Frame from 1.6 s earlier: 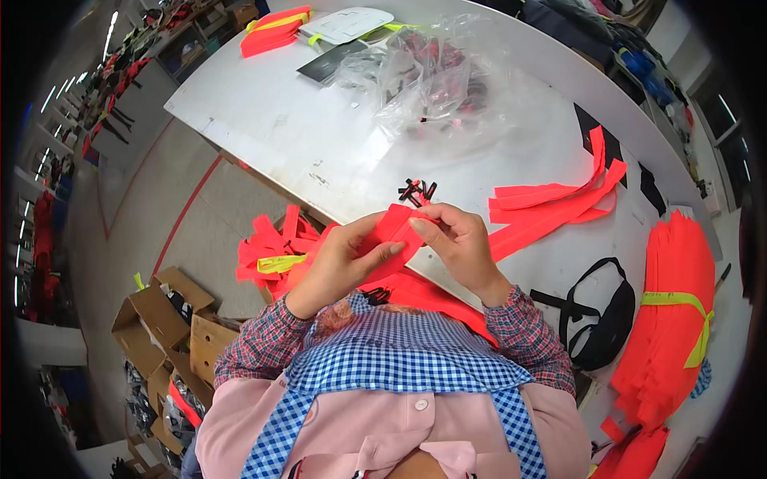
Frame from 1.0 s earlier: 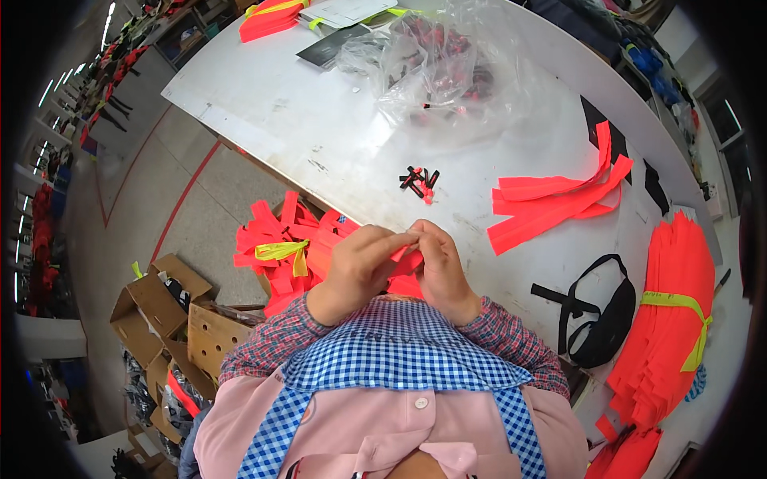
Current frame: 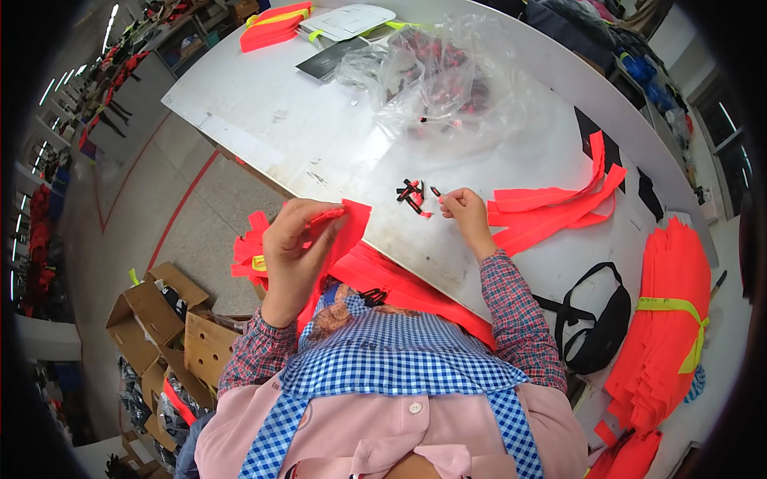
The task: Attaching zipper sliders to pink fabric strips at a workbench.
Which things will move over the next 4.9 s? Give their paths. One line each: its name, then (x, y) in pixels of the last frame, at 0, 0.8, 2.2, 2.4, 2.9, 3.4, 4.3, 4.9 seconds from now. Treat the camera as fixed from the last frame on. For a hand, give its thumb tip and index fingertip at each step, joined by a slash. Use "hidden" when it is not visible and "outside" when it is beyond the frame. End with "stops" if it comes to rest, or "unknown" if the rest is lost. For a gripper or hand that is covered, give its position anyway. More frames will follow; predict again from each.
pink zipper strip: (343, 237) (410, 244) (385, 273) (384, 276) (380, 281) (378, 278) (386, 269) (388, 275)
zipper slider with black pull: (437, 194) (431, 247) (415, 253) (407, 257) (404, 262) (411, 266) (403, 269) hidden
left hand: (338, 225)/(338, 208) (408, 249)/(419, 228) (399, 238)/(409, 217) (400, 240)/(412, 221) (401, 246)/(414, 228) (397, 260)/(411, 230) (392, 272)/(401, 261) (396, 280)/(407, 270)
right hand: (445, 197)/(444, 198) (452, 226)/(437, 240) (422, 237)/(413, 232) (420, 244)/(416, 242) (423, 247)/(420, 251) (413, 251)/(413, 248) (397, 279)/(406, 262) (400, 287)/(407, 270)

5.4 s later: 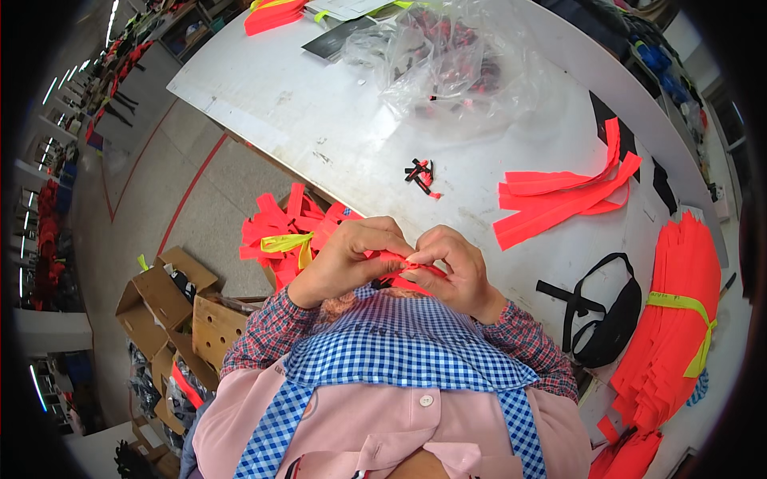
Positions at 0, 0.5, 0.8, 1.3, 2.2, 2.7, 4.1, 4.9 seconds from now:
pink zipper strip: (393, 262) (394, 264) (393, 262) (396, 262) (411, 247) (375, 244) (357, 258) (409, 219)
zipper slider with black pull: hidden hidden hidden (413, 282) (394, 260) (387, 230) hidden hidden
left hand: (402, 270)/(416, 257) (406, 269)/(416, 258) (402, 268)/(410, 257) (405, 269)/(413, 260) (398, 243)/(399, 238) (383, 209)/(381, 203) (337, 267)/(332, 228) (417, 244)/(414, 222)
right hand: (405, 278)/(413, 261) (404, 277)/(415, 261) (404, 277)/(415, 261) (407, 274)/(419, 260) (395, 253)/(402, 240) (388, 225)/(389, 215) (389, 274)/(385, 261) (433, 198)/(430, 195)

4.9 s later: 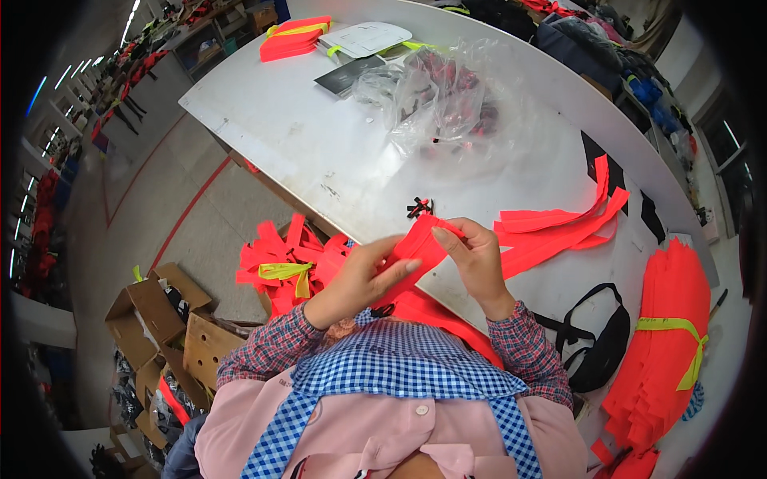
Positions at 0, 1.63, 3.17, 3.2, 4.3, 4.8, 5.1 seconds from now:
pink zipper strip: (413, 251) (414, 255) (404, 277) (404, 277) (407, 274) (402, 278) (407, 270)
zipper slider with black pull: hidden (456, 262) (388, 257) (389, 257) (385, 274) stops
left hand: (420, 274)/(418, 255) (403, 257)/(408, 243) (405, 256)/(414, 230) (404, 256)/(414, 231) (401, 283)/(414, 270) (399, 288)/(411, 277) (406, 284)/(415, 271)
right hand: (436, 233)/(433, 231) (460, 244)/(457, 233) (426, 262)/(416, 260) (425, 262)/(416, 261) (412, 284)/(423, 269) (408, 290)/(421, 277) (411, 281)/(423, 271)

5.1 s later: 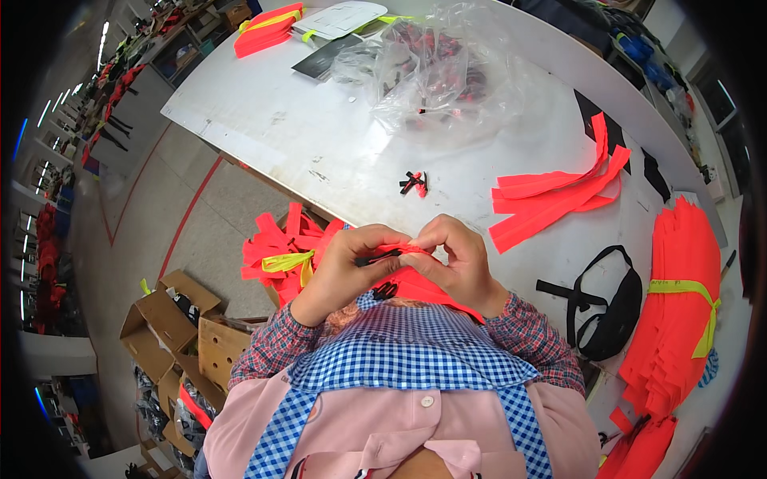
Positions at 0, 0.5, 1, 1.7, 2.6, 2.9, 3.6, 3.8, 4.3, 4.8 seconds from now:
pink zipper strip: (398, 251) (400, 254) (471, 216) (428, 288) (470, 285) (470, 285) hidden hidden hidden hidden
pink zipper strip: (564, 202) (564, 202) (565, 203) (565, 203) (386, 174) (254, 269) (401, 270) (404, 272) (383, 247) (382, 247)
zipper slider with black pull: (374, 259) (376, 234) (351, 244) hidden hidden hidden hidden hidden hidden hidden
zipper slider with black pull: hidden hidden hidden hidden hidden hidden hidden hidden (425, 184) (441, 179)
left hand: (402, 265)/(410, 251) (418, 255)/(415, 242) (374, 262)/(364, 250) (398, 284)/(400, 274) (209, 159)/(208, 131) (189, 216)/(202, 181) (401, 251)/(406, 233) (397, 256)/(403, 238) (380, 243)/(384, 225) (377, 245)/(386, 225)
right hand: (406, 261)/(418, 250) (414, 243)/(411, 236) (606, 161)/(598, 159) (529, 250)/(522, 239) (481, 229)/(492, 211) (406, 246)/(412, 199) (411, 245)/(414, 249) (413, 240)/(407, 254) (416, 197)/(431, 196) (443, 197)/(441, 197)

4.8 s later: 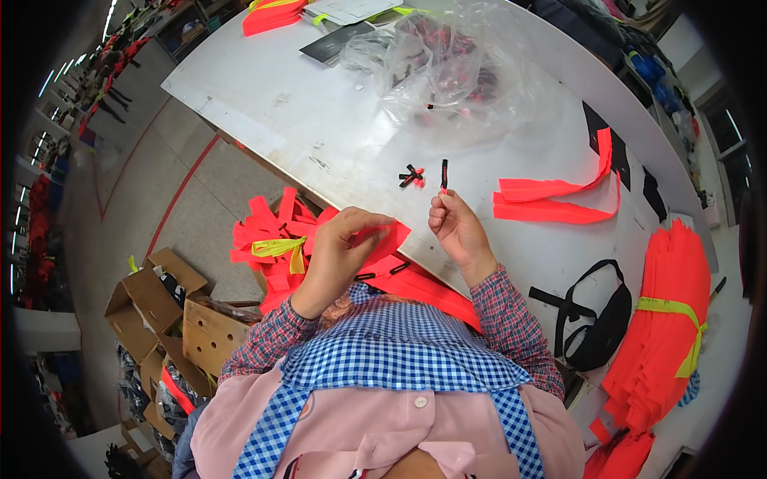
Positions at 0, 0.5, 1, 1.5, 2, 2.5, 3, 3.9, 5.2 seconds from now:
pink zipper strip: (383, 243) (379, 240) (386, 252) (394, 259) (397, 258) (385, 264) (376, 281) (373, 283) (383, 252)
zipper slider with black pull: (445, 177) (444, 200) (410, 266) (415, 262) (417, 261) (393, 253) (399, 273) (394, 276) (407, 265)
left hand: (376, 239)/(387, 220) (379, 230)/(382, 214) (392, 236)/(393, 226) (402, 251)/(409, 238) (401, 252)/(410, 219) (400, 237)/(409, 211) (400, 253)/(415, 237) (391, 257)/(409, 240) (393, 256)/(405, 238)
right hand: (445, 196)/(443, 195) (443, 231)/(437, 220) (424, 245)/(410, 235) (424, 243)/(419, 235) (419, 248)/(417, 234) (427, 243)/(417, 237) (418, 251)/(409, 253) (409, 255)/(398, 254) (409, 255)/(413, 241)

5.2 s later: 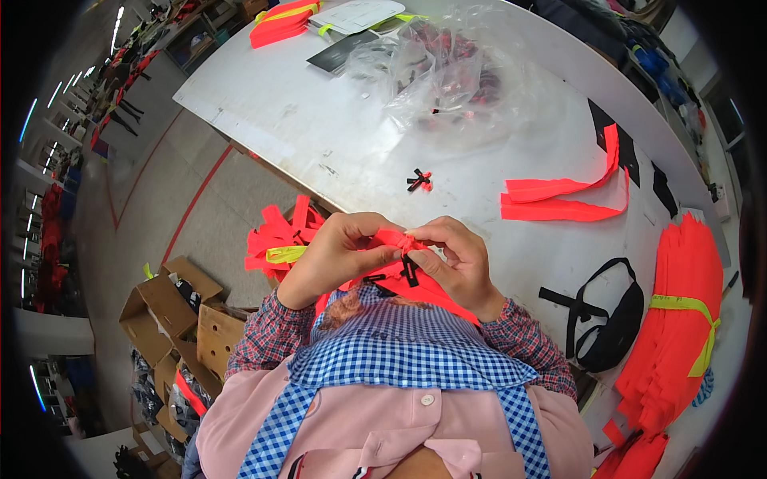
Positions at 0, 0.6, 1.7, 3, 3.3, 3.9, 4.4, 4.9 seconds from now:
pink zipper strip: (386, 254) (391, 264) (400, 262) (348, 262) (342, 267) (409, 238) (404, 251) (400, 258)
zipper slider with black pull: (409, 266) hidden (422, 276) (343, 257) hidden hidden hidden hidden
left hand: (395, 257)/(407, 240) (392, 267)/(409, 256) (408, 255)/(413, 249) (308, 222)/(268, 228) (347, 257)/(340, 221) (407, 248)/(410, 231) (410, 229)/(413, 215) (395, 246)/(405, 234)
right hand: (411, 256)/(414, 242) (401, 273)/(409, 258) (410, 255)/(421, 245) (348, 270)/(343, 253) (387, 291)/(387, 273) (424, 213)/(427, 213) (422, 227)/(422, 229) (423, 221)/(413, 231)

